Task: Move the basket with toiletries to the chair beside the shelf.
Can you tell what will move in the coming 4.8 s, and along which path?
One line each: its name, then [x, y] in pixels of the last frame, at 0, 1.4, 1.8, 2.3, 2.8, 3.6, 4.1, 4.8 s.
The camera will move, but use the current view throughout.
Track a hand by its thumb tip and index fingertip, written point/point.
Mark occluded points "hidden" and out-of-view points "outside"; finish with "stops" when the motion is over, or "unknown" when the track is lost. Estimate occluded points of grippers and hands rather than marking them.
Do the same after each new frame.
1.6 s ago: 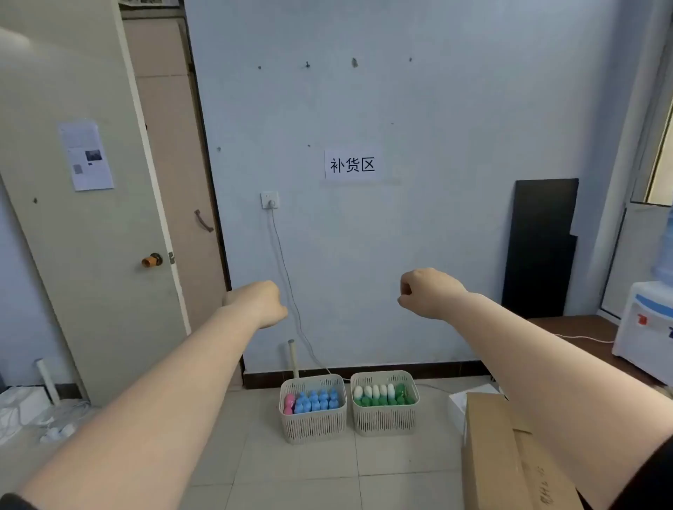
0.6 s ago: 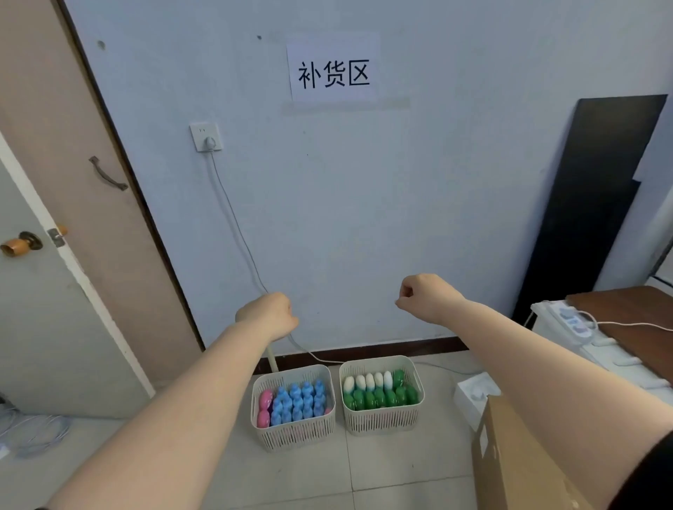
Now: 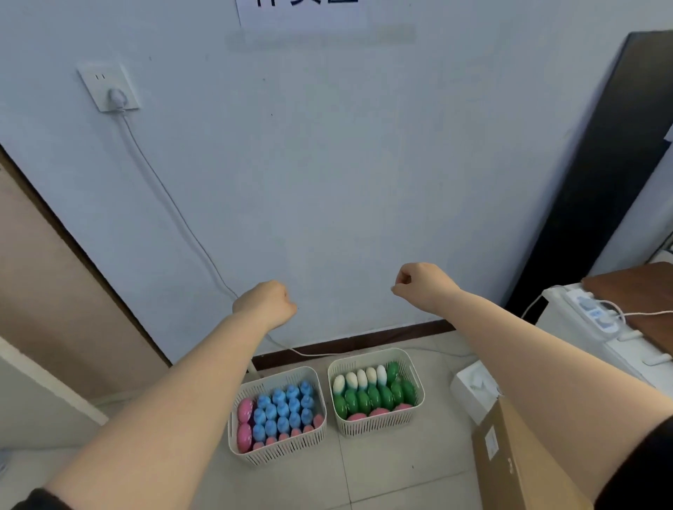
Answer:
white basket of green, white and pink bottles: [375, 392] [374, 389] [375, 391] [369, 380] [345, 347] [303, 494] outside hidden
light blue bottle with white cap: [339, 385] [339, 385] [341, 384] [332, 372] [297, 347] outside outside hidden
light blue bottle with white cap: [351, 381] [351, 381] [353, 380] [345, 368] [314, 340] outside outside hidden
left hand: [282, 303]/[282, 312] [337, 394]/[328, 394] [329, 394]/[333, 393] [319, 384]/[322, 383] [276, 363]/[284, 361] outside outside unknown
right hand: [396, 284]/[399, 288] [407, 375]/[414, 366] [417, 370]/[412, 377] [417, 356]/[411, 360] [404, 312]/[397, 318] [303, 373]/[309, 384] outside unknown

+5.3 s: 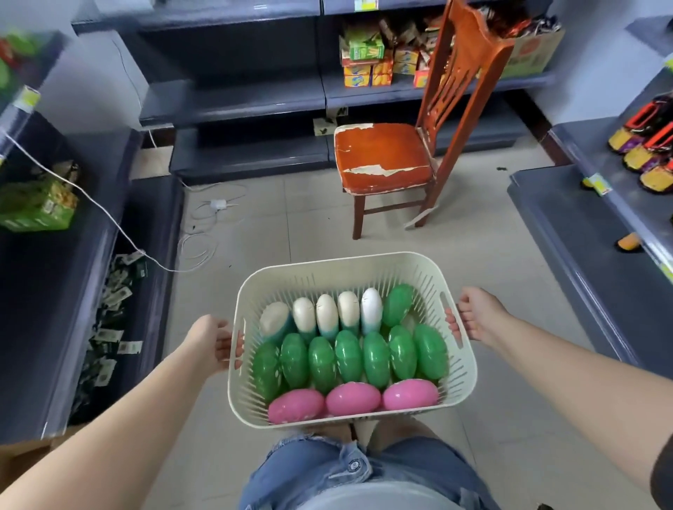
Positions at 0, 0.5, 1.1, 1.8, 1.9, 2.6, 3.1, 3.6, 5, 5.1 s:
white basket of green, white and pink bottles: [351, 341] [336, 216] [347, 137] [374, 111] [377, 113] [380, 123] [372, 98] [372, 98] hidden hidden
light blue bottle with white cap: [276, 322] [276, 190] [299, 113] [334, 91] [339, 94] [343, 105] [343, 105] hidden hidden hidden
light blue bottle with white cap: [304, 317] [299, 187] [316, 110] [349, 88] [352, 91] [356, 101] [356, 101] hidden hidden hidden
left hand: [226, 327]/[240, 339] [240, 189]/[251, 194] [274, 115]/[280, 113] [317, 92]/[322, 91] [321, 93]/[326, 93] [330, 102]/[334, 98] [335, 52]/[338, 56] [382, 50]/[378, 57] outside outside
right hand: [458, 301]/[447, 315] [417, 179]/[408, 188] [407, 98]/[401, 103] [423, 83]/[419, 86] [424, 86]/[421, 88] [420, 94]/[420, 97] [404, 70]/[403, 74] [408, 92]/[405, 97] outside outside

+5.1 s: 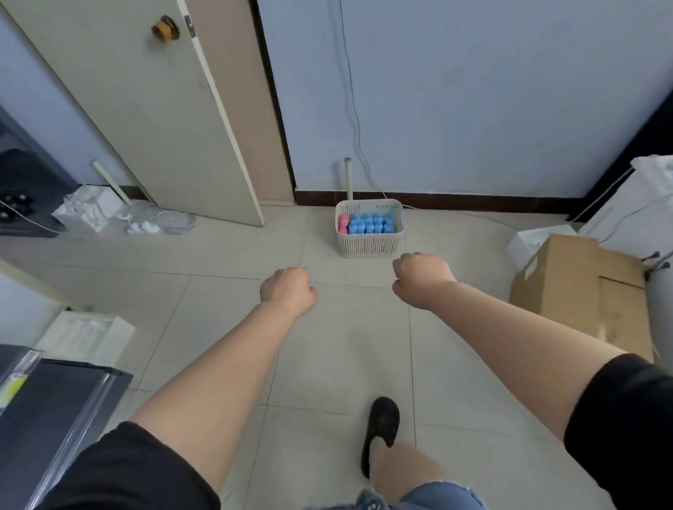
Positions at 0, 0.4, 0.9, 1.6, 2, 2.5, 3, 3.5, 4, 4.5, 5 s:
white basket of blue and pink bottles: [369, 227] [369, 227] [369, 227] [369, 227] [369, 227] [370, 225] [361, 205] [333, 189] [317, 270] [306, 405] outside
left hand: [304, 284]/[303, 283] [323, 205]/[322, 208] [334, 145]/[333, 150] [337, 161]/[335, 163] [339, 205]/[334, 207] [335, 218]/[339, 218] [321, 210]/[326, 208] [297, 220]/[303, 214] [337, 345]/[336, 329] [410, 504]/[396, 488] outside
right hand: [399, 274]/[402, 272] [405, 197]/[404, 196] [404, 142]/[403, 146] [402, 154]/[402, 159] [398, 202]/[401, 204] [401, 211]/[399, 213] [392, 180]/[389, 182] [348, 146]/[347, 148] [284, 217]/[288, 220] [221, 368]/[228, 366] outside

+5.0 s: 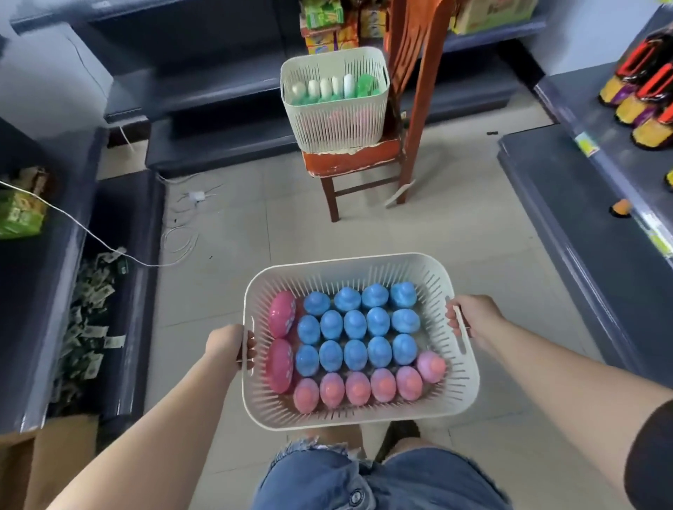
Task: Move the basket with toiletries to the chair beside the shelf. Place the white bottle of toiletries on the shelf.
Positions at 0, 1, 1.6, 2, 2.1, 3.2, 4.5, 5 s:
white basket of blue and pink bottles: [359, 342] [361, 204] [367, 227] stops
left hand: [242, 342]/[252, 340] [304, 215]/[310, 212] [324, 240]/[330, 238] [325, 236]/[330, 234] [328, 233]/[330, 232] [247, 77]/[250, 85] [270, 25]/[277, 33] [287, 63]/[295, 69]
right hand: [447, 307]/[445, 309] [410, 190]/[408, 189] [403, 214]/[402, 214] [401, 213]/[402, 220] [402, 214]/[403, 219] [318, 55]/[318, 63] [301, 33]/[302, 41] [292, 72]/[296, 77]

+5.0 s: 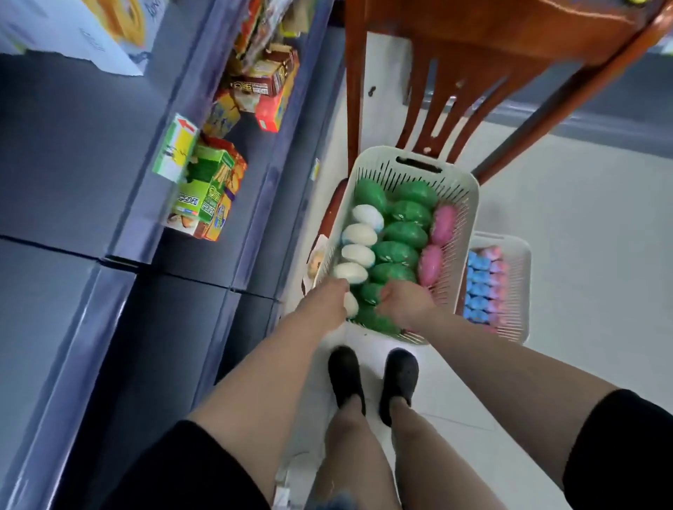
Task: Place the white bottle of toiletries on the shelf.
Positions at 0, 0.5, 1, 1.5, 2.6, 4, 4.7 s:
light blue bottle with white cap: [348, 305] [352, 308] [357, 301] [360, 286] hidden hidden hidden
left hand: [341, 306]/[346, 295] [343, 297]/[341, 294] [347, 295]/[339, 295] [359, 243]/[344, 248] unknown
right hand: [377, 307]/[380, 304] [346, 311]/[351, 305] [358, 306]/[358, 293] [367, 247]/[362, 229] unknown

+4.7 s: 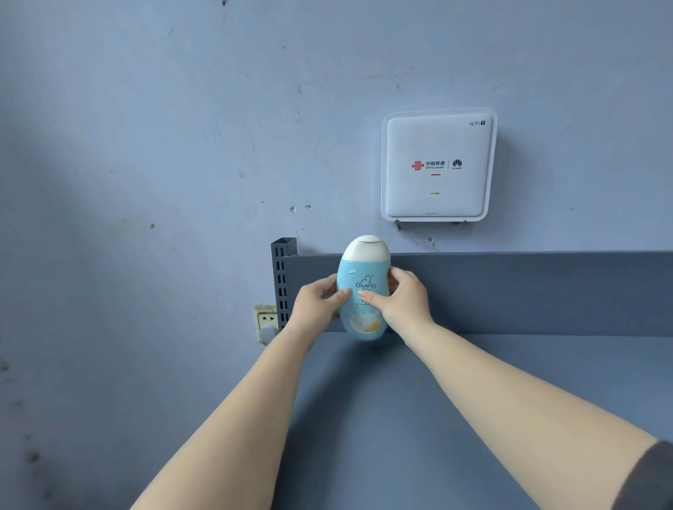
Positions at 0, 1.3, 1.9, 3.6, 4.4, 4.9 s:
left hand: [348, 289]/[357, 278] [470, 268]/[464, 262] outside unknown
right hand: [358, 291]/[374, 273] [526, 274]/[533, 265] unknown

